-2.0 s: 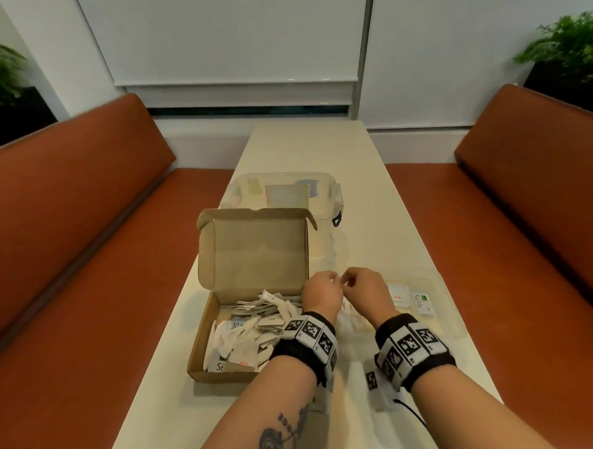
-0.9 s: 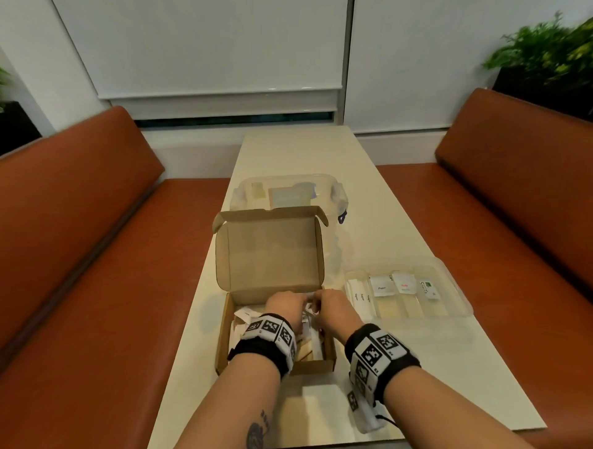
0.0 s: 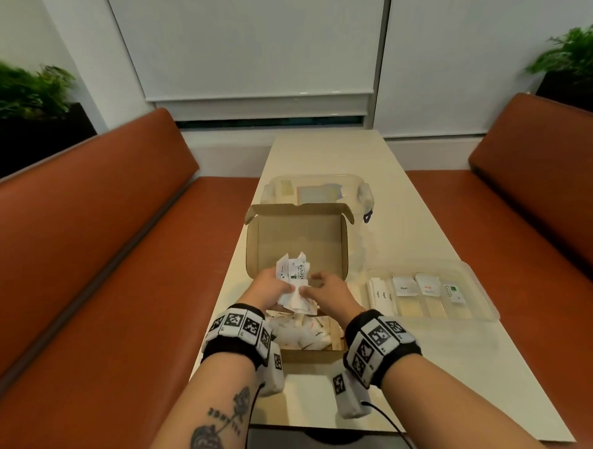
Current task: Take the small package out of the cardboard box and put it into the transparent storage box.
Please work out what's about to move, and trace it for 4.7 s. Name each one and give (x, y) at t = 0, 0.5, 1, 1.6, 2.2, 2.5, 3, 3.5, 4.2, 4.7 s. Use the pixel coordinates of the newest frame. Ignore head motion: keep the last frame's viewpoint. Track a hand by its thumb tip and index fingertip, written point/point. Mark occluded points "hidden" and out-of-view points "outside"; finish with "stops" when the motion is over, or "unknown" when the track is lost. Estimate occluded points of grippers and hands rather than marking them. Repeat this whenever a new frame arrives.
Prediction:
bunch of small white packets: (295, 282) (303, 287) (310, 285) (311, 284) (305, 272) (303, 278) (304, 276) (305, 276) (299, 261) (306, 256)
left hand: (292, 289)/(295, 275) (295, 286)/(298, 279) (302, 281)/(303, 283) (316, 278)/(305, 281) (313, 263)/(306, 254) (306, 272)/(301, 263) (304, 269)/(302, 261) (308, 271)/(307, 264) (302, 253)/(295, 247) (316, 254)/(311, 248)
right hand: (300, 287)/(310, 275) (310, 299)/(311, 287) (320, 296)/(315, 285) (313, 286)/(308, 276) (302, 272)/(301, 262) (316, 286)/(311, 271) (320, 266)/(320, 257) (327, 258)/(322, 255) (327, 266)/(324, 265) (317, 263)/(318, 267)

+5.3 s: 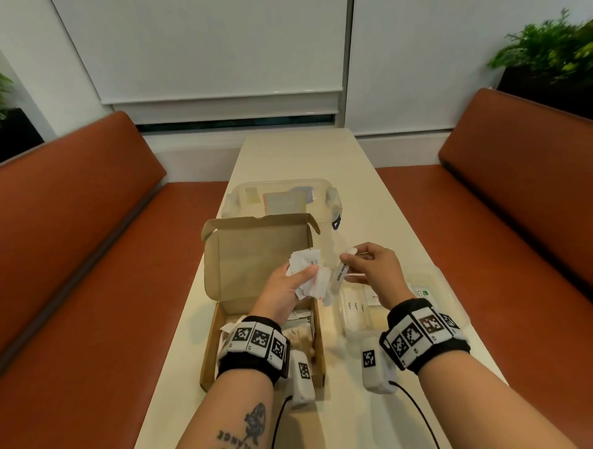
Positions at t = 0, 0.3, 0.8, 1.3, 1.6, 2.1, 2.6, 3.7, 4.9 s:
bunch of small white packets: (309, 272) (347, 274) (354, 266) (337, 261) (336, 258) (338, 258) (337, 257) (362, 277) (352, 270)
narrow white stick packet: (346, 265) (379, 259) (371, 275) (365, 289) (356, 287) (353, 299) (357, 305) hidden hidden
narrow white stick packet: hidden hidden hidden hidden hidden hidden hidden (374, 251) (359, 259)
left hand: (316, 268)/(316, 261) (356, 270)/(356, 263) (361, 262)/(360, 256) (340, 257)/(340, 251) (338, 253)/(339, 250) (340, 255)/(340, 250) (339, 254)/(339, 249) (351, 273)/(364, 267) (347, 259)/(350, 260)
right hand: (342, 256)/(347, 256) (377, 251)/(383, 252) (376, 260)/(385, 256) (365, 279)/(370, 264) (352, 298)/(350, 279) (355, 308)/(348, 289) (364, 264)/(360, 266) (381, 253)/(378, 252) (372, 266)/(375, 266)

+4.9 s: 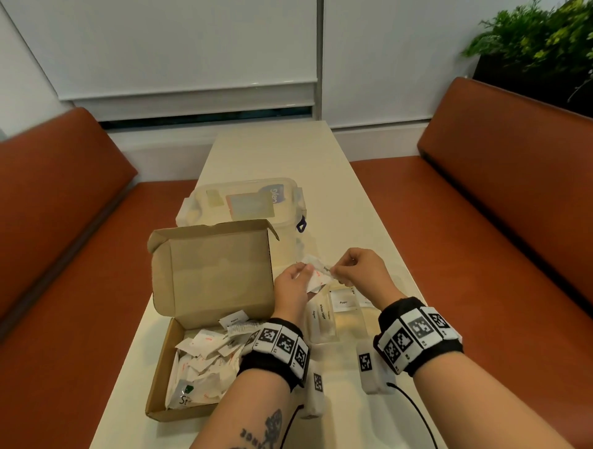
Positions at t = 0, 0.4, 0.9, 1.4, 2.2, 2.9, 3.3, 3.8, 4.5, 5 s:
bunch of small white packets: (316, 277) (304, 270) (304, 270) (309, 274) (352, 293) (337, 297) (337, 296) (338, 296) (339, 297) (344, 304)
narrow white stick packet: (321, 267) (319, 309) (318, 314) (324, 313) hidden hidden hidden hidden hidden hidden
white sachet with red print: hidden hidden hidden hidden (367, 273) (365, 296) (364, 295) (364, 298) hidden hidden
left hand: (311, 266)/(315, 266) (296, 261)/(301, 256) (294, 261)/(300, 255) (301, 264)/(308, 259) (353, 281)/(353, 280) (330, 293)/(338, 282) (330, 299)/(340, 281) (333, 299)/(341, 279) (325, 284)/(336, 277) (346, 284)/(346, 287)
right hand: (336, 273)/(338, 273) (319, 309)/(319, 306) (310, 313)/(313, 304) (322, 284)/(320, 282) (363, 277)/(366, 278) (370, 293)/(370, 294) (368, 296)/(369, 288) (375, 296)/(375, 291) (340, 296)/(344, 286) (344, 280)/(344, 280)

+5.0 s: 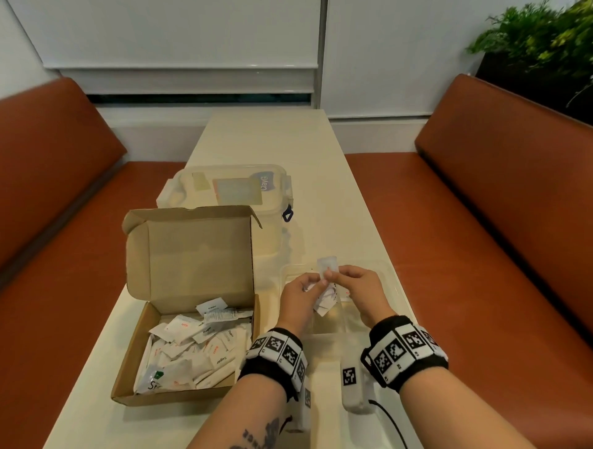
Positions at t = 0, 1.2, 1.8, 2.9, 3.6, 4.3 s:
bunch of small white packets: (324, 297) (317, 289) (321, 290) (322, 294) (295, 276) (301, 278)
white sachet with red print: (328, 267) (345, 291) (345, 291) hidden hidden hidden
white sachet with dark print: hidden hidden hidden (324, 269) (322, 293) (322, 293)
left hand: (327, 277)/(328, 280) (310, 280)/(318, 271) (313, 291)/(325, 275) (317, 275)/(319, 276) (286, 277)/(288, 258) (292, 280)/(296, 260)
right hand: (326, 272)/(325, 273) (349, 288)/(348, 290) (351, 289)/(354, 286) (324, 274)/(335, 263) (326, 287)/(326, 284) (323, 292)/(320, 290)

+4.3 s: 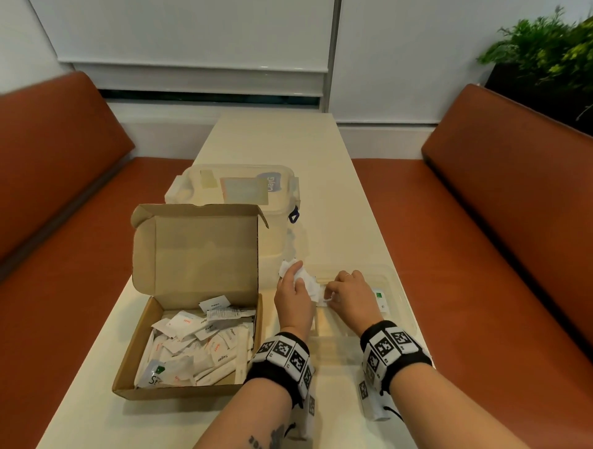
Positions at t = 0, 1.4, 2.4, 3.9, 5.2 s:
bunch of small white packets: (305, 280) (327, 295) (295, 274) (313, 282) (293, 274)
white sachet with dark print: hidden (324, 264) (324, 292) hidden hidden
white sachet with dark print: hidden hidden hidden (310, 268) (320, 295)
left hand: (296, 281)/(301, 261) (321, 276)/(323, 275) (285, 270)/(288, 255) (313, 277)/(298, 250) (283, 264)/(289, 256)
right hand: (327, 294)/(323, 293) (327, 262)/(340, 270) (327, 286)/(329, 287) (319, 267)/(319, 266) (324, 291)/(328, 292)

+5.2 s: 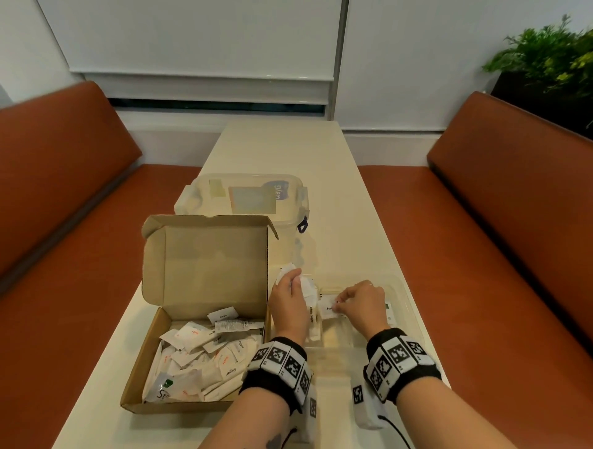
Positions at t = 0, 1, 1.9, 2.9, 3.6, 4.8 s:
bunch of small white packets: (302, 285) (304, 286) (306, 288) (299, 291) (301, 291) (318, 290)
white sachet with dark print: hidden hidden (329, 276) (331, 307) (327, 306) (336, 309)
left hand: (293, 276)/(298, 267) (297, 278)/(304, 270) (312, 291)/(310, 271) (294, 286)/(297, 276) (297, 288)/(300, 276) (312, 288)/(320, 272)
right hand: (334, 303)/(337, 303) (332, 303)/(334, 299) (339, 269)/(337, 271) (335, 303)/(337, 303) (336, 304)/(337, 304) (359, 271)/(353, 272)

